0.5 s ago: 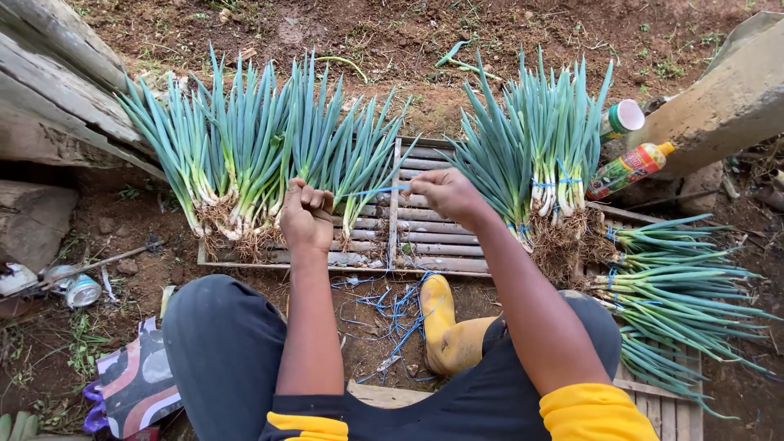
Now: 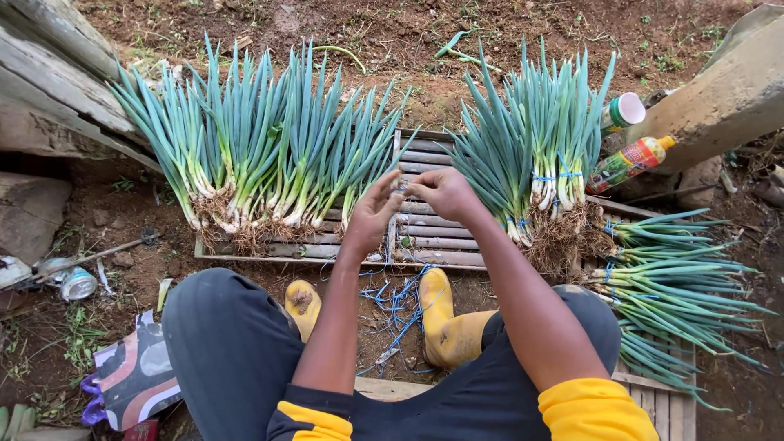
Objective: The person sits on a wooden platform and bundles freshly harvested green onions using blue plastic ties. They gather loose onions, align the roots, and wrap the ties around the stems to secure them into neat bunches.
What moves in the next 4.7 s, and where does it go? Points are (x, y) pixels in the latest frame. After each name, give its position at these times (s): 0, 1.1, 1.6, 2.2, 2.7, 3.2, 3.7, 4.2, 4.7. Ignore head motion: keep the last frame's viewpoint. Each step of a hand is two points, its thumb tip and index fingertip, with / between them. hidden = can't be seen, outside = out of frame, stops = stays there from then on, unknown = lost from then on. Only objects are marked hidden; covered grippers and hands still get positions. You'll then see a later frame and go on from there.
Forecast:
blue plastic tie: (402, 187) (411, 175) (416, 199) (424, 183) (411, 182) (512, 124) (550, 126) (522, 118) (495, 111)
left hand: (400, 196)/(397, 174) (330, 204)/(326, 204) (390, 197)/(379, 175) (399, 200)/(405, 206) (403, 201)/(412, 209) (393, 242)/(399, 247) (353, 246)/(340, 242) (355, 226)/(318, 207) (351, 229)/(332, 216)
right hand: (412, 190)/(407, 190) (490, 155)/(492, 157) (440, 183)/(438, 186) (447, 168)/(448, 174) (403, 190)/(393, 181) (508, 115)/(490, 124) (537, 126)/(529, 123) (508, 122)/(507, 113) (479, 112)/(477, 102)

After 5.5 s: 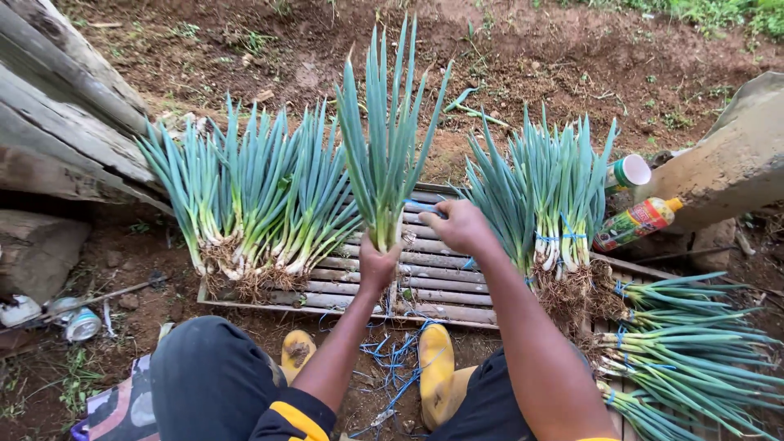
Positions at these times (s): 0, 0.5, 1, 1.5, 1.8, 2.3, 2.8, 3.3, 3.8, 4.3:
blue plastic tie: (429, 209) (395, 223) (413, 207) (396, 226) (407, 232) (415, 225) (393, 230) (377, 227) (388, 219) (371, 240)
bunch of green onions: (385, 165) (363, 162) (316, 190) (397, 164) (405, 172) (425, 164) (370, 165) (321, 171) (345, 162) (375, 161)
left hand: (398, 248)/(385, 230) (398, 241)/(387, 237) (377, 240)/(375, 239) (408, 248)/(395, 238) (407, 264)/(394, 246) (432, 276)/(412, 230) (405, 227)/(394, 243) (372, 213)/(379, 228) (382, 220)/(375, 220) (395, 220)/(395, 221)
right hand: (425, 216)/(428, 218) (390, 224)/(387, 214) (411, 216)/(403, 219) (371, 242)/(385, 234) (380, 230)/(394, 232) (400, 220)/(404, 224) (399, 235)/(393, 224) (393, 228)/(386, 222) (409, 220)/(405, 215) (393, 235)/(387, 232)

